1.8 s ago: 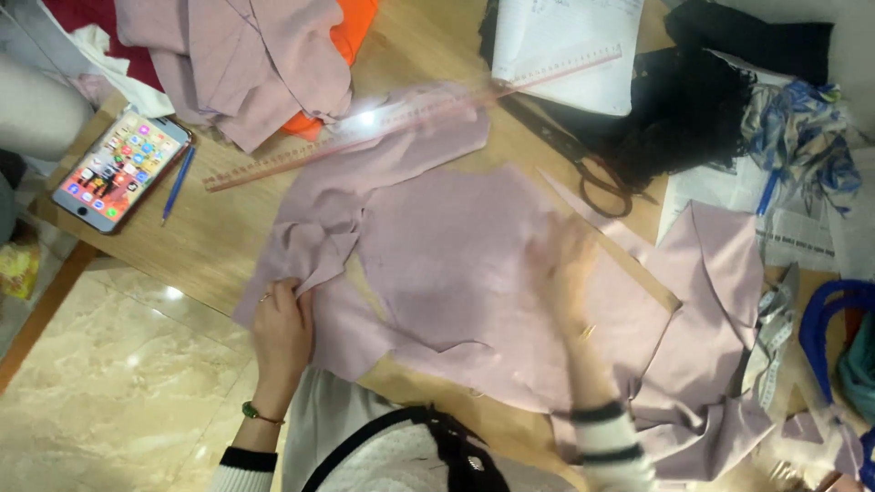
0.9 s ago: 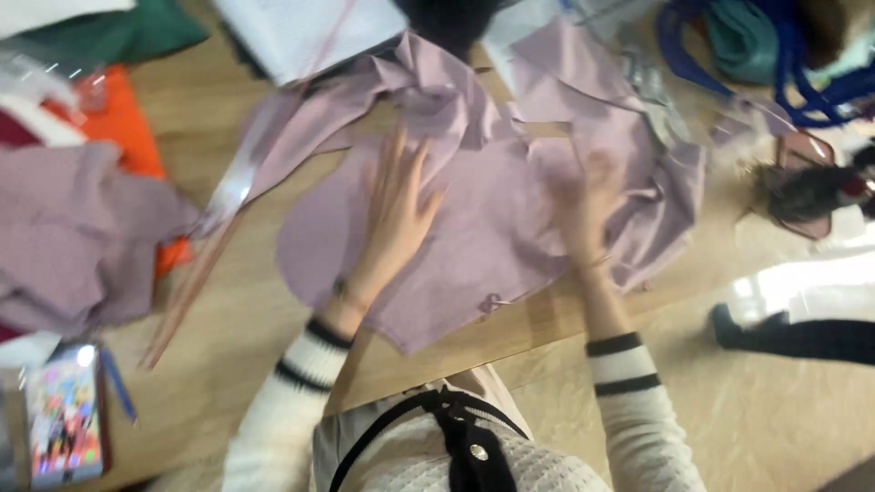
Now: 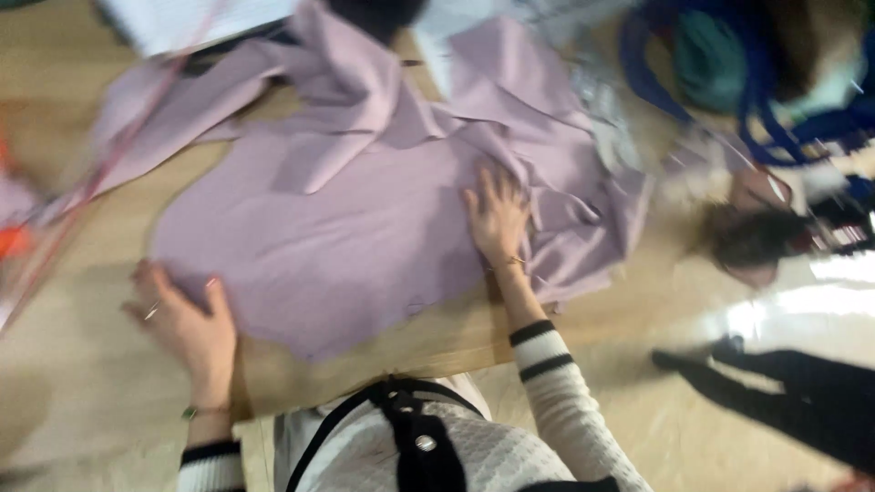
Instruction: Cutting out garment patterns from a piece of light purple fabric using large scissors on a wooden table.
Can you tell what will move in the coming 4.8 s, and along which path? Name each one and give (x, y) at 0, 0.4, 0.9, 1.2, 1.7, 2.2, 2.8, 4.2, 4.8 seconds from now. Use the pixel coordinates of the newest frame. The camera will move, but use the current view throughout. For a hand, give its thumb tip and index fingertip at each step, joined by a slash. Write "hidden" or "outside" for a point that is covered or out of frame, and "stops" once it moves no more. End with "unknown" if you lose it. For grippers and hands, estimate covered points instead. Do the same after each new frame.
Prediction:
blue pen: outside outside outside outside (266, 340) (238, 312) (255, 317) (297, 275) (355, 281)
left hand: (210, 283)/(153, 265) (189, 318)/(124, 314) outside outside/(13, 426) (267, 360)/(261, 343) (238, 376)/(208, 334) (237, 372)/(212, 329) (286, 310)/(275, 278) (284, 310)/(275, 277)
right hand: (467, 193)/(483, 165) (472, 213)/(485, 186) (353, 258)/(356, 222) (345, 261)/(339, 229) (247, 334)/(244, 350) (217, 314)/(224, 314) (242, 311)/(248, 317) (288, 269)/(293, 270) (346, 273)/(341, 271)

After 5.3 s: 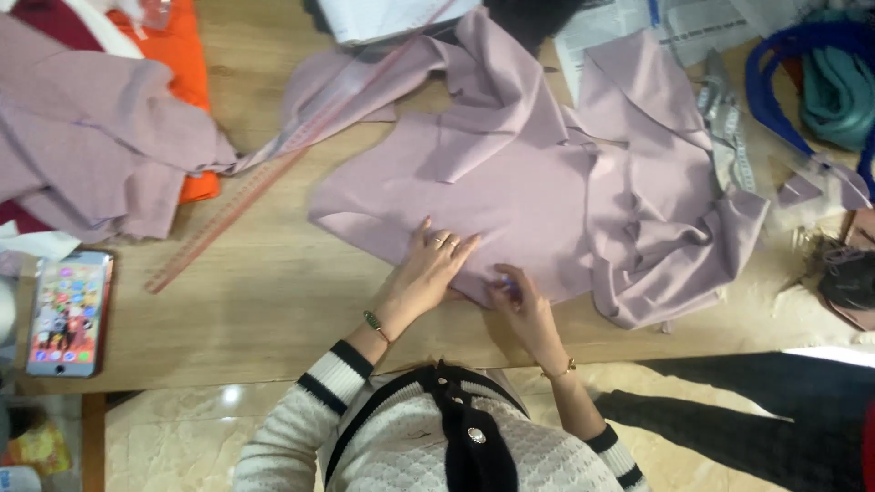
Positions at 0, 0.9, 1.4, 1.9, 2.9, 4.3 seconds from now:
light purple cut sleeve piece: (479, 212) (406, 248) (426, 259) (441, 238) (446, 232) (443, 285)
long light purple fabric offcut: (513, 98) (520, 136) (532, 134) stops
blue pen: (507, 286) (645, 192) (554, 351) (641, 245) (588, 250) (490, 252)
left hand: (459, 302)/(475, 241) (357, 331)/(377, 290) (308, 329)/(333, 303) (345, 213)/(331, 192) outside (420, 313)/(394, 262)
right hand: (498, 294)/(501, 264) (634, 200)/(631, 186) (547, 355)/(538, 329) (621, 249)/(616, 242) (579, 256)/(588, 235) (481, 264)/(477, 232)

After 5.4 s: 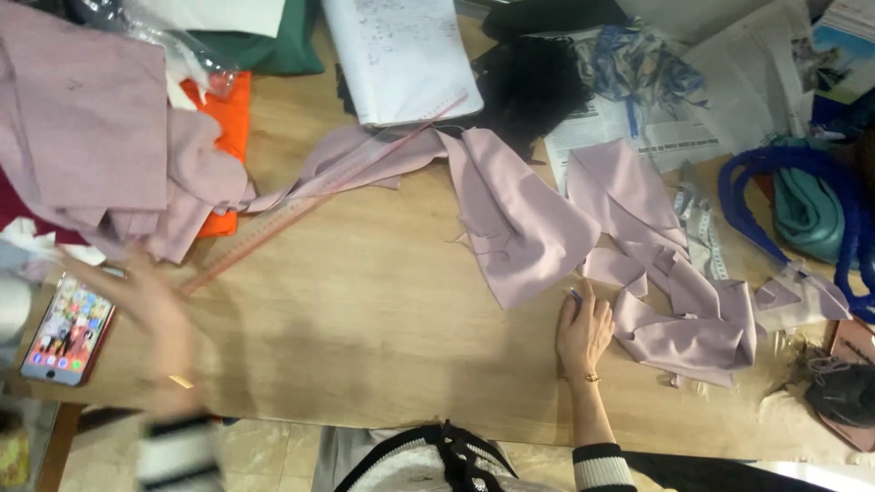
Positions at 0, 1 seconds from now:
left hand: (126, 238)/(57, 248) (96, 377)/(43, 358)

